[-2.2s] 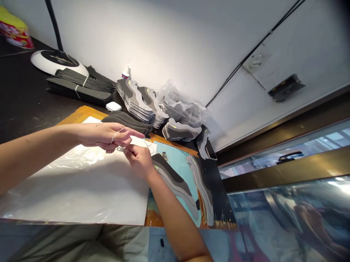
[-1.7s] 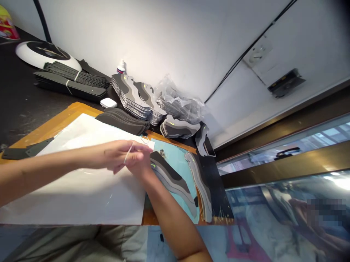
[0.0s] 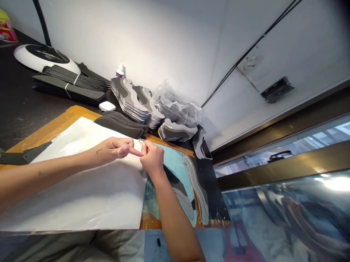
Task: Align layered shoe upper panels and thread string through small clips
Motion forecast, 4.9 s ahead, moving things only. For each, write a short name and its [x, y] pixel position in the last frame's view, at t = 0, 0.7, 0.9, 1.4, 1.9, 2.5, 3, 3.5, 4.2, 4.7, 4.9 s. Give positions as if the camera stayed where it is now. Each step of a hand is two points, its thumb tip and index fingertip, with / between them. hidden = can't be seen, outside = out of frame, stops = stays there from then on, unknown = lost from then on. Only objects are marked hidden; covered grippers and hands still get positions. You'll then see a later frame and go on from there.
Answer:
small white clip bundle: [143, 143] [148, 137] [150, 138] [131, 149] [130, 146] [146, 138] [138, 145] [133, 145] [141, 139] [138, 144] [133, 150]
white elastic string loop: [125, 150] [131, 147] [130, 148] [123, 144] [130, 143] [123, 151] [125, 152] [122, 147] [127, 154] [127, 154] [122, 155]
left hand: [132, 147]/[137, 153] [130, 143]/[144, 146] [130, 137]/[145, 142] [132, 131]/[144, 139] [134, 150]/[138, 145] [133, 135]/[127, 153] [136, 136]/[121, 148] unknown
right hand: [143, 146]/[144, 153] [149, 138]/[144, 145] [151, 136]/[148, 144] [131, 148]/[133, 158] [131, 149]/[133, 157] [149, 138]/[146, 147] [140, 144]/[138, 153] [131, 150]/[136, 157] [143, 139]/[140, 148] [139, 142]/[136, 150] [134, 148]/[132, 157]

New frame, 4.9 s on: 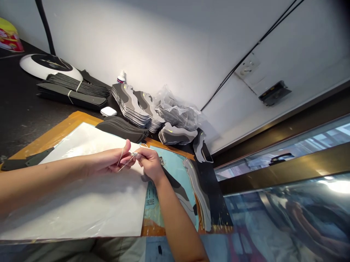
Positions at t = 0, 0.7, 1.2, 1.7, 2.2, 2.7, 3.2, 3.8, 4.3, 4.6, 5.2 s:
small white clip bundle: [135, 155] [139, 149] [146, 144] [148, 144] [145, 146] [144, 146] [144, 146] [142, 149] [141, 147] [142, 149] [133, 160]
white elastic string loop: [124, 160] [130, 159] [140, 150] [143, 149] [141, 149] [141, 152] [141, 148] [137, 153] [138, 146] [139, 148] [132, 159]
left hand: [134, 139]/[121, 163] [142, 155]/[137, 164] [140, 156]/[135, 161] [139, 154]/[134, 159] [136, 151]/[126, 157] [139, 157]/[133, 163] [135, 152]/[141, 151] [137, 154]/[133, 157] [133, 147]/[129, 149] [136, 153]/[131, 154] [132, 153]/[130, 156]
right hand: [135, 153]/[133, 162] [142, 154]/[142, 161] [147, 144]/[144, 151] [149, 143]/[146, 151] [147, 145]/[145, 154] [145, 143]/[144, 152] [145, 143]/[142, 152] [144, 144]/[143, 154] [142, 145]/[140, 154] [144, 145]/[141, 153] [132, 159]/[133, 164]

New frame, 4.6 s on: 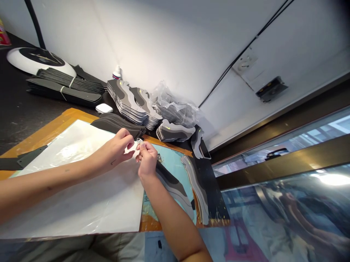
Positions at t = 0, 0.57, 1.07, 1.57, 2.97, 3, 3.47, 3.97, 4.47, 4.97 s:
small white clip bundle: [139, 146] [130, 157] [133, 149] [134, 144] [140, 150] [139, 151] [122, 161] [137, 148] [138, 145] [129, 155]
white elastic string loop: [136, 145] [129, 156] [131, 149] [131, 144] [138, 153] [138, 153] [123, 161] [134, 150] [136, 146] [129, 150]
left hand: [133, 150]/[128, 151] [128, 150]/[126, 154] [133, 156]/[120, 154] [131, 153]/[116, 148] [120, 162]/[137, 158] [118, 162]/[136, 158] [118, 169]/[123, 168] [129, 148]/[121, 152] [129, 154]/[130, 156] [121, 159]/[119, 161]
right hand: [140, 141]/[138, 150] [128, 156]/[130, 161] [134, 151]/[131, 158] [135, 146]/[133, 155] [139, 144]/[139, 152] [138, 145]/[138, 153] [127, 163]/[124, 168] [140, 147]/[136, 156] [139, 145]/[138, 154] [128, 158]/[128, 163]

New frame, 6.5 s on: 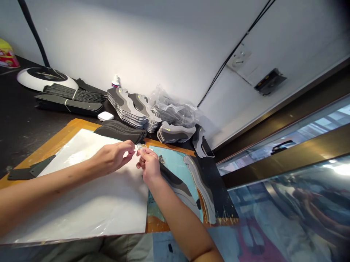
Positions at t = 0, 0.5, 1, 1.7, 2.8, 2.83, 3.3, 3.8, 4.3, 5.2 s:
small white clip bundle: [139, 148] [127, 164] [114, 176] [132, 151] [129, 159] [129, 160] [126, 167] [123, 186] [135, 160] [133, 158]
white elastic string loop: [137, 148] hidden hidden [131, 151] [128, 159] [128, 159] [127, 162] [115, 184] [129, 165] [131, 157]
left hand: [132, 154]/[129, 155] [127, 164]/[128, 162] [120, 174]/[112, 171] [134, 150]/[134, 154] [128, 158]/[125, 159] [128, 159]/[125, 160] [127, 161]/[124, 164] [123, 169]/[102, 181] [123, 166]/[122, 171] [125, 174]/[122, 169]
right hand: [138, 147]/[139, 155] [124, 168]/[126, 173] [115, 176]/[114, 180] [133, 152]/[132, 162] [128, 156]/[130, 165] [127, 157]/[131, 166] [125, 165]/[133, 174] [128, 181]/[127, 191] [139, 153]/[135, 168] [133, 156]/[136, 165]

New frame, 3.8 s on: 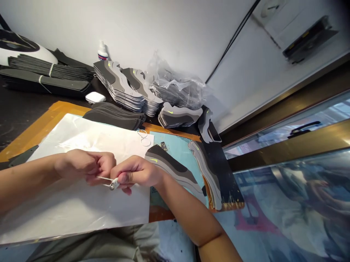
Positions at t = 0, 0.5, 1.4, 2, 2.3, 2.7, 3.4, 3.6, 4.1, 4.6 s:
small white clip bundle: [114, 184] [129, 151] [130, 146] [118, 157] [123, 151] [133, 139] [132, 145] [131, 143] [129, 141] [127, 139]
white elastic string loop: [106, 181] [123, 156] [127, 146] [125, 146] [123, 146] [131, 140] hidden hidden hidden [126, 138]
left hand: [115, 163]/[93, 175] [115, 158]/[114, 164] [121, 165]/[118, 159] [121, 154]/[108, 160] [125, 145]/[124, 149] [133, 143]/[126, 143] [125, 146]/[127, 149] [123, 144]/[125, 144] [121, 145]/[125, 140] [125, 142]/[123, 136]
right hand: [118, 180]/[122, 186] [133, 142]/[131, 159] [129, 145]/[134, 154] [119, 158]/[126, 166] [119, 153]/[121, 165] [133, 135]/[133, 150] [129, 141]/[131, 153] [128, 142]/[130, 153] [131, 147]/[130, 153] [130, 140]/[129, 149]

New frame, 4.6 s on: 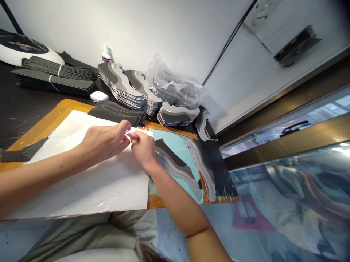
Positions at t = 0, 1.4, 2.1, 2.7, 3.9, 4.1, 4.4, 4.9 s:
small white clip bundle: [128, 134] [130, 136] [136, 131] [134, 136] [124, 145] [137, 131] [139, 131] [132, 140]
white elastic string loop: [127, 133] [128, 133] [135, 131] hidden [124, 145] [136, 131] [138, 131] hidden
left hand: [126, 136]/[124, 132] [127, 137]/[123, 137] [127, 154]/[129, 147] [128, 145]/[120, 150] [125, 136]/[117, 143] [130, 136]/[131, 142] [128, 140]/[133, 140] [121, 150]/[123, 152]
right hand: [131, 136]/[130, 143] [132, 132]/[131, 140] [138, 131]/[135, 138] [135, 137]/[134, 144] [126, 142]/[130, 154] [139, 129]/[138, 142] [140, 130]/[141, 140] [133, 145]/[133, 146]

